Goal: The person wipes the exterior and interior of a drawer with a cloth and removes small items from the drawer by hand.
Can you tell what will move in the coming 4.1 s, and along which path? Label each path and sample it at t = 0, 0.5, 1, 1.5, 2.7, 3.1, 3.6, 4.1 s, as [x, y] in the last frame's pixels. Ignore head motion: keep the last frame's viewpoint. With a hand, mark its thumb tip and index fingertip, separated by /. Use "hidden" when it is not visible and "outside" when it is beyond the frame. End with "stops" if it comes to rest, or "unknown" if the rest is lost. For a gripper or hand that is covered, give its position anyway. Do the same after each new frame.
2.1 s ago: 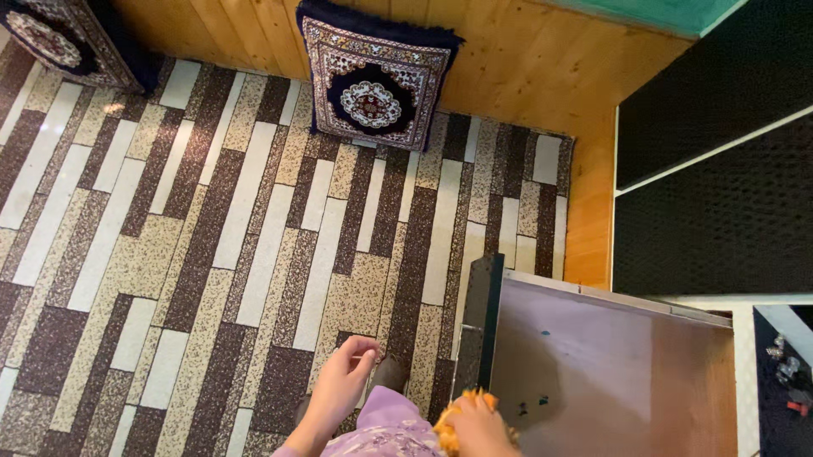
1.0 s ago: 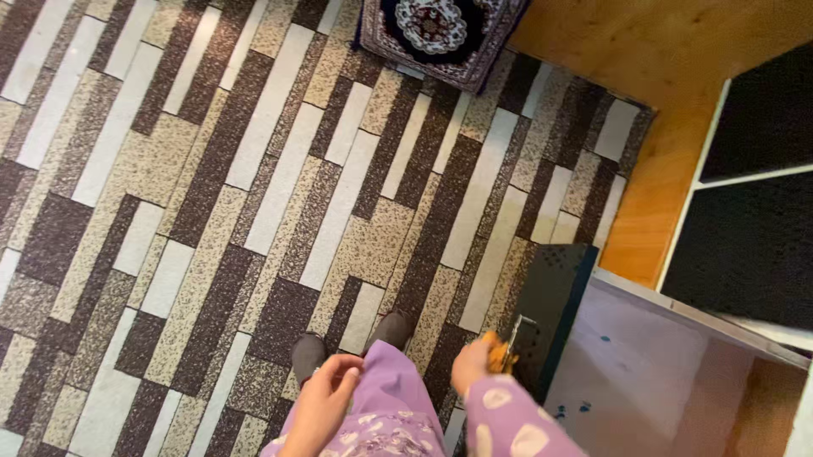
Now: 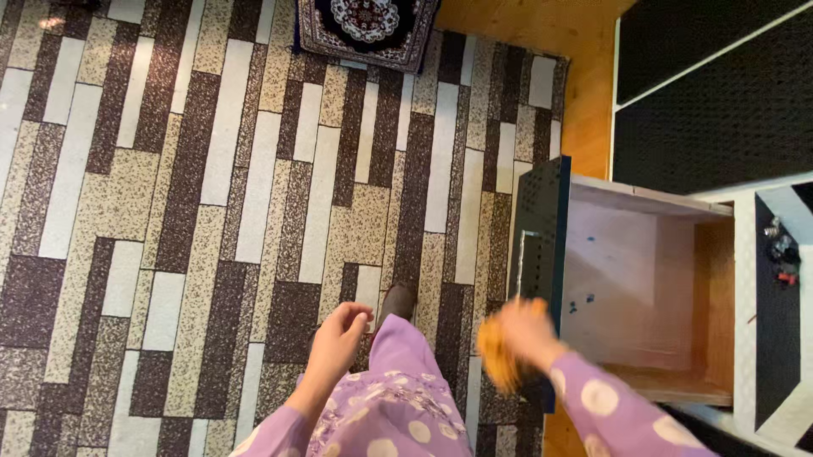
orange chenille duster mitt: [503, 348] [485, 397] [519, 346] [478, 354] [412, 399] [513, 408] [709, 418] [794, 372]
wooden drawer with dark front: [631, 292] [631, 292] [645, 305] [629, 302] [644, 328] stops
left hand: [364, 316]/[367, 313] [359, 332]/[364, 330] [357, 334]/[364, 331] [375, 336]/[381, 333] [393, 307]/[410, 299] [403, 280]/[401, 279] [475, 277]/[476, 272] [479, 298]/[477, 293]
right hand: [502, 331]/[508, 326] [509, 398]/[500, 370] [541, 345]/[578, 331] [500, 351]/[531, 329] [450, 369]/[422, 332] [552, 389]/[541, 366] [691, 408]/[678, 387] [745, 370]/[772, 357]

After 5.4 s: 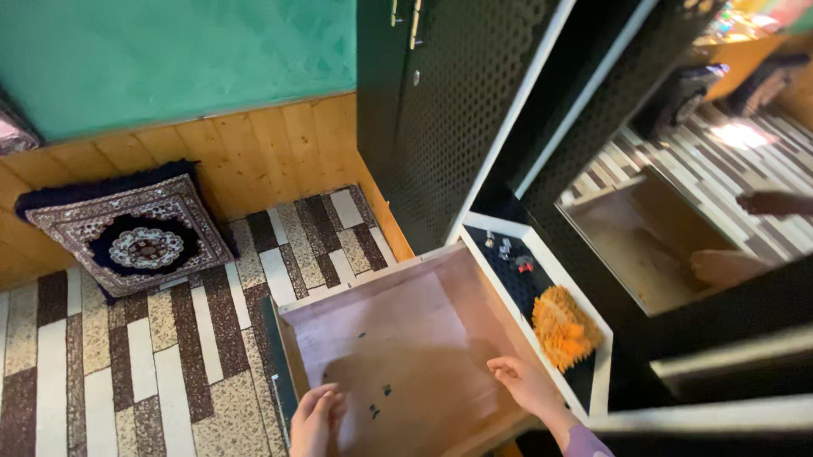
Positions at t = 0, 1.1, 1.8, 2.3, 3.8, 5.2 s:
small silver square trinket: hidden [496, 240] [354, 315] [296, 315] stops
left hand: [329, 392]/[334, 386] [331, 418]/[331, 413] [238, 371]/[247, 383] [235, 362]/[250, 373] [235, 357]/[250, 367] [272, 330]/[259, 335]
right hand: [498, 374]/[492, 365] [499, 247]/[502, 244] [356, 322]/[359, 315] [302, 326]/[307, 314] [325, 339]/[320, 325] [474, 260]/[470, 254]

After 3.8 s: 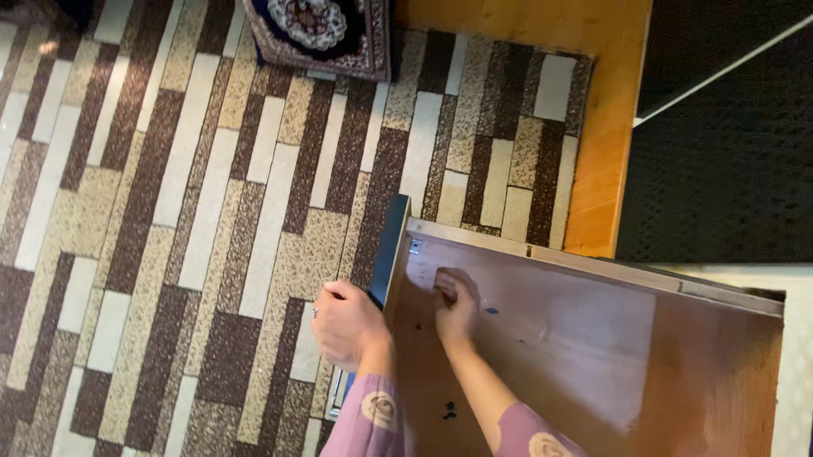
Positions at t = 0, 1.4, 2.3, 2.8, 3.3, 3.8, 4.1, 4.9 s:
small silver ring: hidden outside outside [494, 322] [430, 254] [424, 248] [425, 248] [419, 255]
left hand: [330, 285]/[342, 299] [387, 276]/[368, 267] [385, 277]/[366, 270] [386, 270]/[368, 260] [389, 263]/[369, 254] [389, 265]/[368, 254] [389, 265]/[369, 255] [383, 268]/[363, 259]
right hand: [436, 293]/[441, 274] [746, 370]/[745, 355] outside [494, 334]/[498, 324] [429, 265]/[442, 254] [427, 259]/[435, 253] [429, 258]/[437, 253] [518, 348]/[523, 335]

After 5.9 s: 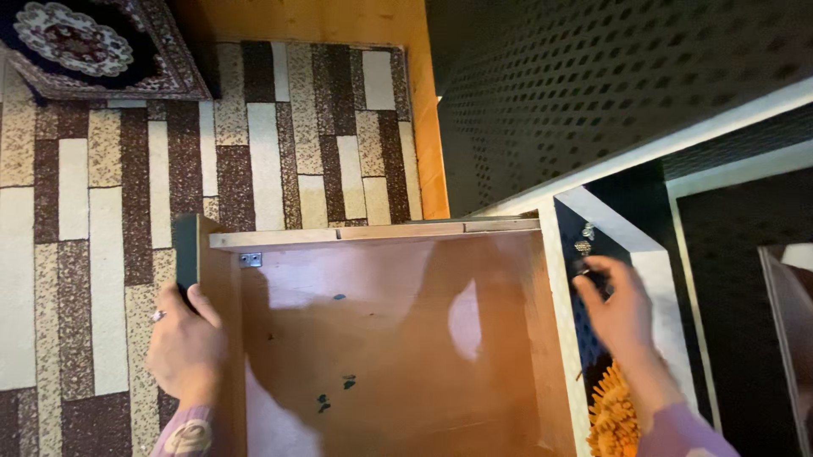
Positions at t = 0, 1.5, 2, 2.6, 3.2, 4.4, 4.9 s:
small black rectangular piece: [597, 279] [298, 251] [291, 249] [280, 251] stops
small ring with diamond-shaped stone: [583, 269] hidden hidden [300, 277] [283, 272] [294, 259] [282, 255]
left hand: [194, 288]/[175, 289] [191, 275]/[172, 275] stops
right hand: [575, 281]/[587, 261] [312, 256]/[317, 255] [300, 254]/[309, 253] [321, 271]/[305, 261] [298, 268]/[290, 262] [300, 267]/[299, 245] [294, 273]/[293, 247]

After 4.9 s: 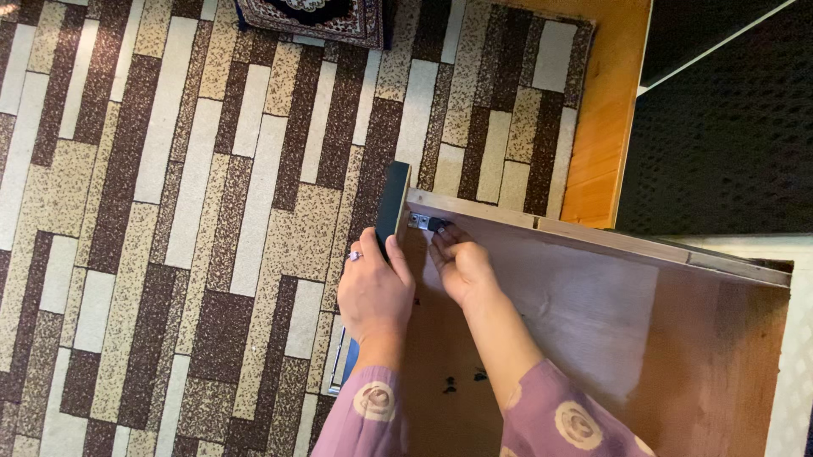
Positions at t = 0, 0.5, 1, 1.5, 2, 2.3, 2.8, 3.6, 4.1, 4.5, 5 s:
right hand: [445, 251]/[446, 223] [452, 245]/[449, 223] [439, 234]/[452, 227] [461, 236]/[470, 231] [450, 235]/[453, 227] [453, 234]/[457, 224] [452, 238]/[453, 229] [454, 235]/[462, 227] [456, 251]/[459, 237] [455, 243]/[461, 233] [455, 239]/[455, 232]

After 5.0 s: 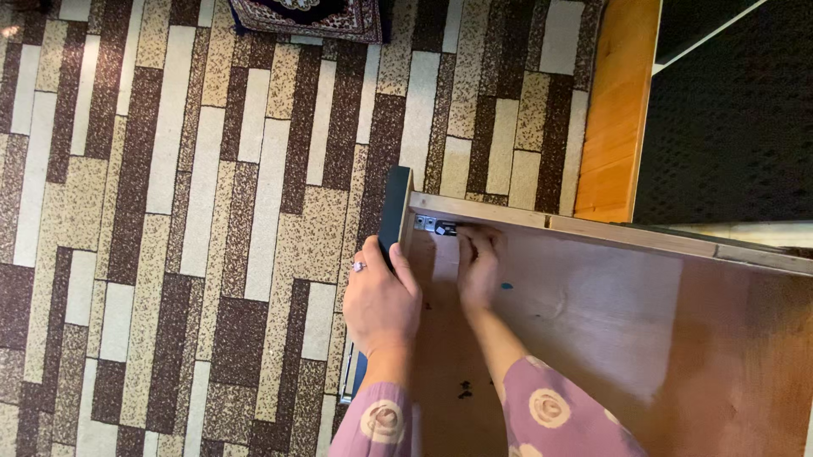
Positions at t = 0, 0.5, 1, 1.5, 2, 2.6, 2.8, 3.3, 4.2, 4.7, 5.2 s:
small ring with diamond-shaped stone: [441, 230] [441, 232] [441, 232] [430, 242] stops
small studded gold ring: hidden hidden hidden hidden outside outside outside outside [454, 244] stops
left hand: [393, 247]/[370, 239] [394, 248]/[371, 239] [393, 250]/[370, 242] [395, 249]/[371, 241] [397, 252]/[375, 247] [371, 270]/[351, 265] [366, 276]/[349, 272] [334, 266]/[343, 277] stops
right hand: [463, 238]/[462, 231] [467, 240]/[468, 229] [454, 240]/[465, 231] [453, 241]/[468, 231] [474, 297]/[483, 282] outside outside [762, 343]/[771, 336] [457, 252]/[468, 245] stops

